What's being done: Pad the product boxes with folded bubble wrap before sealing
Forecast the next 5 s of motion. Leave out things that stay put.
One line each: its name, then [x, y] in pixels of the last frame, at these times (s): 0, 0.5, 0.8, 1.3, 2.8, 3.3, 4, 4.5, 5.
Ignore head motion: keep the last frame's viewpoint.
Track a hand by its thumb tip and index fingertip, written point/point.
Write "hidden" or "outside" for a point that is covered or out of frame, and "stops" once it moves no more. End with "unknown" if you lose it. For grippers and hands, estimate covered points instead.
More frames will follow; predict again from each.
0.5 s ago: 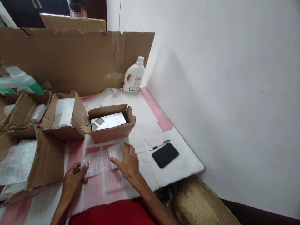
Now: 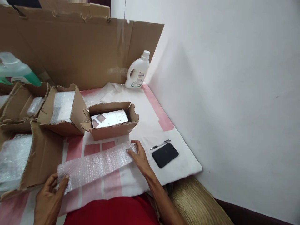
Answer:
bubble wrap strip: [96, 166] [117, 154] [116, 155] [117, 158] [121, 160] [119, 157] [113, 109] [110, 103] [114, 116]
left hand: [68, 175]/[63, 175] [118, 156]/[114, 153] [124, 160]/[121, 150] [97, 167]/[108, 161] [114, 164]/[118, 157] [114, 153]/[112, 144] [109, 110]/[106, 102] [108, 102]/[102, 94] [108, 115]/[108, 109]
right hand: [127, 150]/[130, 142] [127, 153]/[128, 143] [125, 152]/[127, 143] [126, 146]/[124, 137] [124, 169]/[124, 159] [122, 159]/[125, 154] [121, 107]/[123, 112] [121, 98]/[128, 114] [124, 121]/[125, 123]

